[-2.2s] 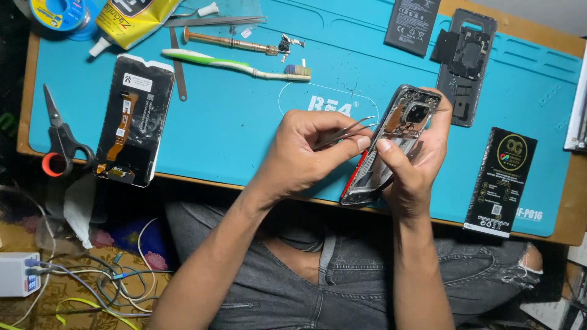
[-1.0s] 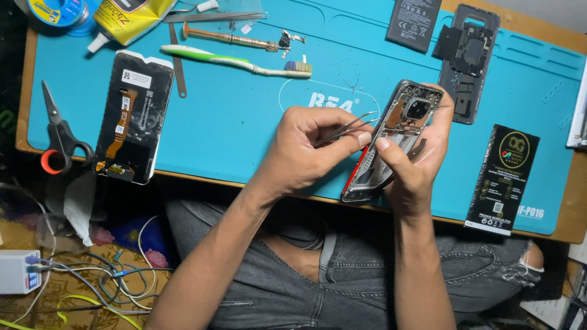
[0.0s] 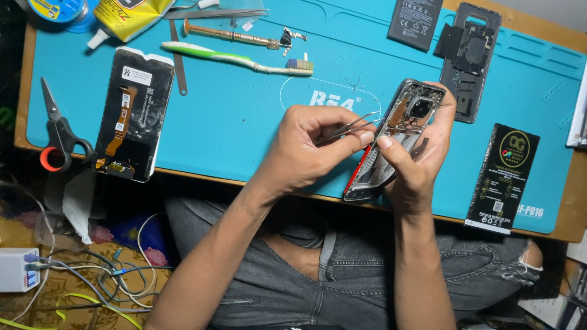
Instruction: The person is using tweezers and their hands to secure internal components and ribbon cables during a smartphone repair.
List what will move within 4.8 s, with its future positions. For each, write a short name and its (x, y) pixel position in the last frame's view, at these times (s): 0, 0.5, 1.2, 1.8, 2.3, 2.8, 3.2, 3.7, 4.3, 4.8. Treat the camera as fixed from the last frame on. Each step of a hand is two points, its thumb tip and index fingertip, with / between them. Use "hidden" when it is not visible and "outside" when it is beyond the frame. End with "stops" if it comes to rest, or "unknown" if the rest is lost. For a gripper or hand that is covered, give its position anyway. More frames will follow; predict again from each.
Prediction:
opened smartphone: (393, 140) (394, 139) (391, 135) (390, 131) (387, 131) (389, 132) (398, 135) (402, 132) (403, 131) (397, 132)
left hand: (366, 137)/(372, 136) (364, 138)/(370, 135) (359, 137)/(367, 128) (354, 134)/(362, 126) (354, 136)/(359, 129) (354, 133)/(358, 130) (355, 141)/(361, 126) (356, 141)/(364, 122) (357, 140)/(364, 118) (359, 145)/(364, 126)
right hand: (387, 136)/(432, 87) (382, 146)/(435, 82) (369, 144)/(427, 78) (362, 142)/(443, 64) (358, 146)/(436, 65) (360, 145)/(439, 66) (360, 147)/(451, 75) (363, 149)/(454, 80) (362, 148)/(453, 80) (367, 149)/(446, 73)

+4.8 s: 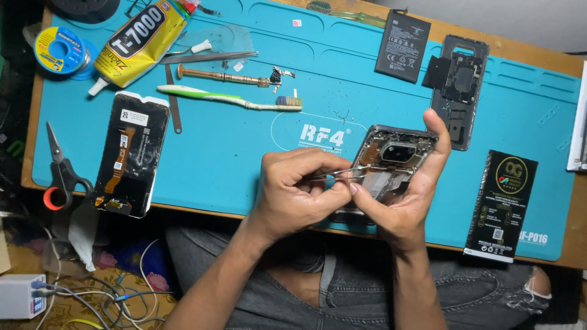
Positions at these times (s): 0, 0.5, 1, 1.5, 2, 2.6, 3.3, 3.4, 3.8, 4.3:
opened smartphone: (385, 171) (377, 178) (381, 182) (381, 182) (380, 183) (378, 181) (378, 182) (378, 183) stops
left hand: (346, 187)/(349, 169) (343, 184)/(344, 181) (345, 180)/(353, 174) (344, 179)/(351, 174) (345, 181)/(351, 175) (343, 179)/(348, 178) (343, 178)/(348, 177) (342, 177)/(350, 173) (342, 180)/(350, 176) (345, 183)/(350, 179)

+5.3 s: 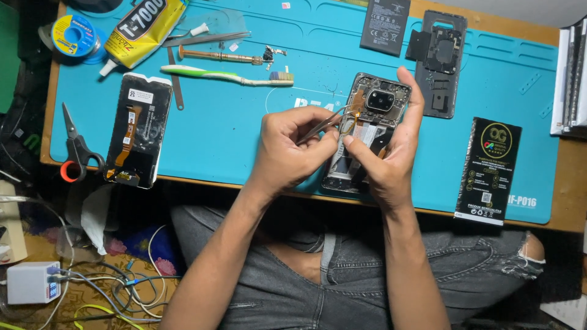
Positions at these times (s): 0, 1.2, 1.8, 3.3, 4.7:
curved metal tweezers: (316, 127) (315, 126) (314, 123) (298, 146) (303, 151)
left hand: (333, 137)/(340, 126) (334, 131)/(340, 124) (334, 130)/(339, 129) (320, 139)/(323, 132) (314, 152)/(311, 145)

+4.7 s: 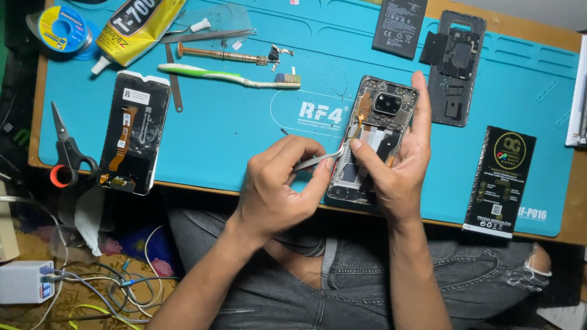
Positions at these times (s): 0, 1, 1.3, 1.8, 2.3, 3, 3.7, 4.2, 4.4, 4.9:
opened smartphone: (372, 140) (375, 145) (374, 147) (373, 147) (372, 146) (372, 145) (369, 143) (369, 141) (376, 140) (404, 140)
curved metal tweezers: (312, 162) (315, 135) (316, 138) (318, 138) (318, 138) (319, 136) (317, 135) (315, 134) (295, 126) (254, 114)
left hand: (323, 163)/(321, 157) (344, 142)/(348, 138) (345, 146)/(349, 142) (344, 145)/(349, 140) (344, 145)/(347, 140) (346, 154)/(348, 137) (344, 151)/(346, 137) (342, 148)/(345, 128) (321, 131)/(326, 125) (270, 122)/(276, 95)
right hand: (355, 144)/(419, 75) (367, 148)/(414, 80) (366, 148)/(410, 86) (359, 142)/(409, 83) (360, 141)/(407, 85) (359, 139)/(408, 85) (355, 137)/(403, 84) (362, 137)/(406, 82) (374, 132)/(416, 78) (408, 129)/(448, 72)

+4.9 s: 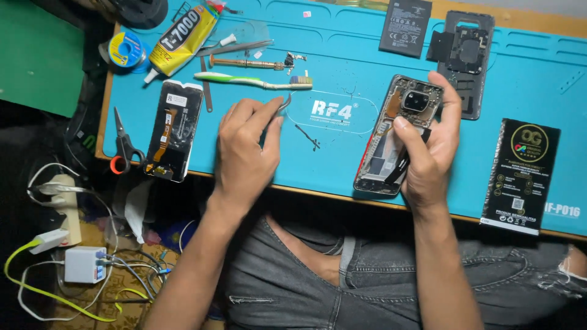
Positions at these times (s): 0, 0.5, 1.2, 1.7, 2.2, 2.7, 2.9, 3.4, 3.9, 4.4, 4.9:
opened smartphone: (398, 137) (400, 144) (397, 145) (391, 141) (383, 140) stops
curved metal tweezers: (269, 119) (262, 130) stops
left hand: (279, 123)/(282, 100) (316, 153)/(322, 139) (314, 147)/(324, 143) (324, 149)/(321, 147) (348, 127)/(353, 118) (348, 135)/(346, 128) (346, 134)/(347, 126) (352, 137)/(356, 125) (362, 133)/(365, 126) (352, 129)/(357, 126) (354, 137)/(360, 128)
right hand: (400, 126)/(434, 74) (392, 128)/(436, 75) (387, 130)/(427, 78) (385, 128)/(422, 78) (379, 131)/(415, 83) (378, 129)/(418, 81) (379, 130)/(419, 81) (378, 143)/(393, 98) (370, 139)/(375, 130) (378, 132)/(382, 100) (388, 140)/(407, 83)

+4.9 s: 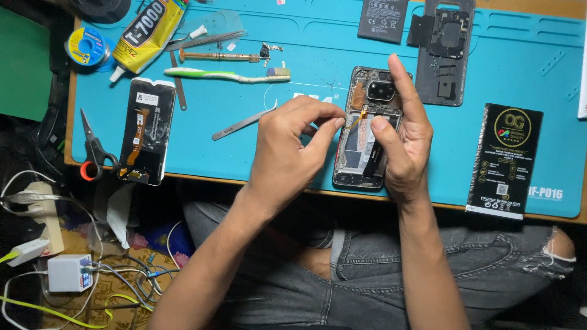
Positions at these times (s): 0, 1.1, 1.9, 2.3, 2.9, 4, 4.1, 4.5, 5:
opened smartphone: (369, 127) (371, 129) (370, 133) (369, 134) (369, 134) (373, 137) stops
left hand: (337, 125)/(343, 115) (333, 122)/(340, 112) (338, 141)/(345, 124) (336, 138)/(343, 127) (335, 138)/(342, 127) (340, 137)/(348, 135) (341, 139)/(349, 137) stops
right hand: (375, 126)/(392, 64) (378, 127)/(426, 50) (354, 125)/(397, 75) (353, 125)/(394, 75) (355, 128)/(395, 75) (357, 133)/(396, 73) (360, 134)/(395, 72) (361, 134)/(394, 73) (363, 139)/(393, 73)

